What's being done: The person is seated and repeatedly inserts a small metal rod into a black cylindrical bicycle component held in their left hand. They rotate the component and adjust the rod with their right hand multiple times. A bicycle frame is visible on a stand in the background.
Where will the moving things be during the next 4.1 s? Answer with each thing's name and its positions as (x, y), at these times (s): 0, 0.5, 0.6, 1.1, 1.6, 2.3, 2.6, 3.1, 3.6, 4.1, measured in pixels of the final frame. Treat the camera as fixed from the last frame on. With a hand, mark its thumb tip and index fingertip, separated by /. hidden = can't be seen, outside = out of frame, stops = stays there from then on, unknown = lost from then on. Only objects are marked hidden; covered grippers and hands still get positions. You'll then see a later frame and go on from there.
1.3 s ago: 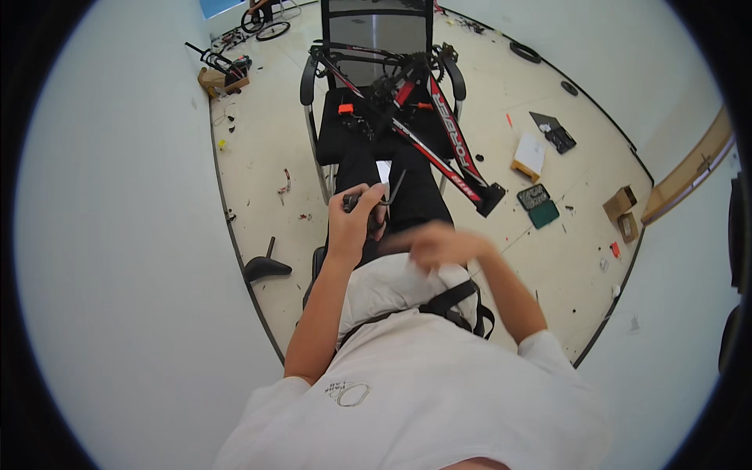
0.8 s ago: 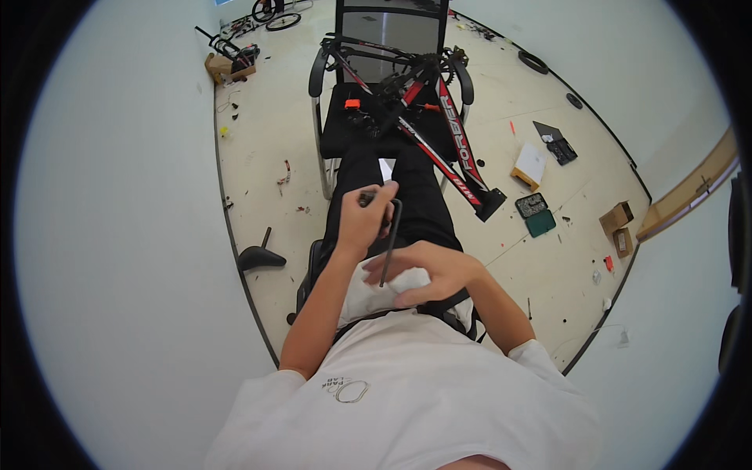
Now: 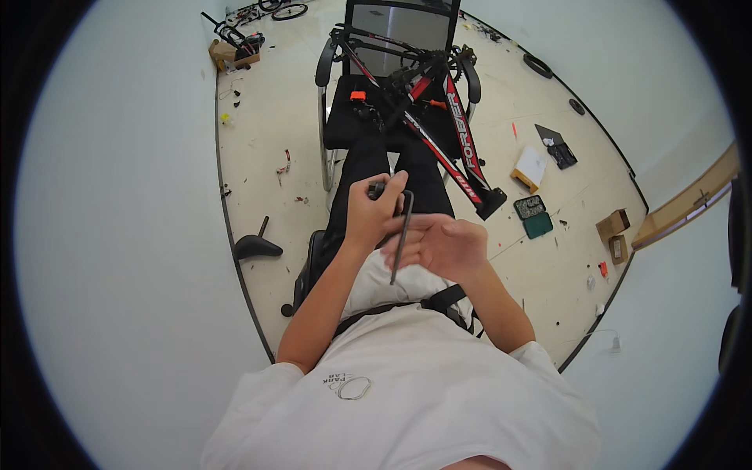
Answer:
black bicycle component: (383, 197) (390, 196) (381, 195) (391, 202) (401, 209) (381, 204) (385, 207) (377, 216) (383, 210) (404, 222)
L-shaped metal hex key: (403, 233) (411, 230) (411, 227) (431, 211) (445, 199) (406, 208) (417, 213) (433, 205) (452, 196) (472, 187)
left hand: (402, 177)/(397, 205) (414, 178)/(405, 206) (408, 179)/(396, 206) (411, 190)/(401, 209) (424, 202)/(414, 215) (399, 183)/(398, 208) (399, 187)/(400, 209) (380, 173)/(374, 198) (377, 168)/(388, 199) (406, 176)/(414, 213)
right hand: (452, 232)/(389, 231) (409, 270)/(387, 253) (424, 287)/(384, 254) (464, 244)/(414, 188) (480, 196)/(434, 154) (391, 208)/(398, 211) (401, 209)/(407, 207) (390, 234)/(389, 226) (418, 226)/(418, 225) (476, 169)/(466, 174)

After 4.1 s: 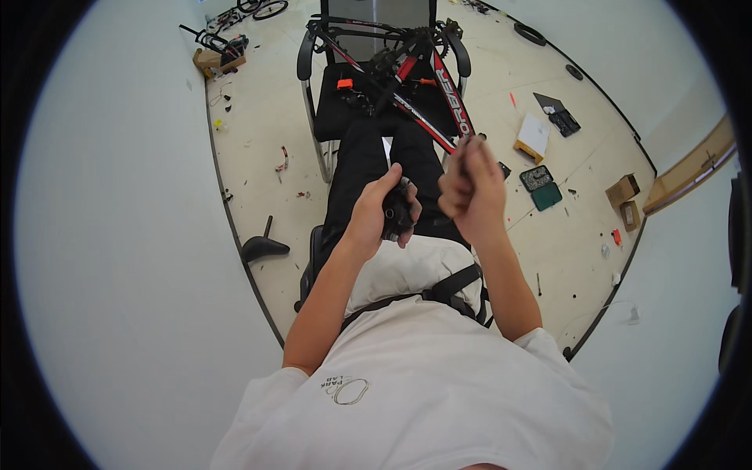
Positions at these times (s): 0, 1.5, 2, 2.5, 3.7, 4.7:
black bicycle component: (396, 211) (403, 207) (412, 216) (382, 203) stops
L-shaped metal hex key: (463, 167) (440, 179) (423, 193) (414, 239) (418, 175) (415, 182)
left hand: (393, 163)/(406, 200) (420, 185)/(421, 209) (422, 183)/(422, 214) (387, 160)/(387, 189) (378, 167)/(386, 187) (379, 158)/(387, 187)
right hand: (465, 148)/(456, 154) (461, 130)/(455, 148) (417, 181)/(418, 184) (386, 294)/(400, 285) (423, 181)/(415, 189) (421, 183)/(420, 176)

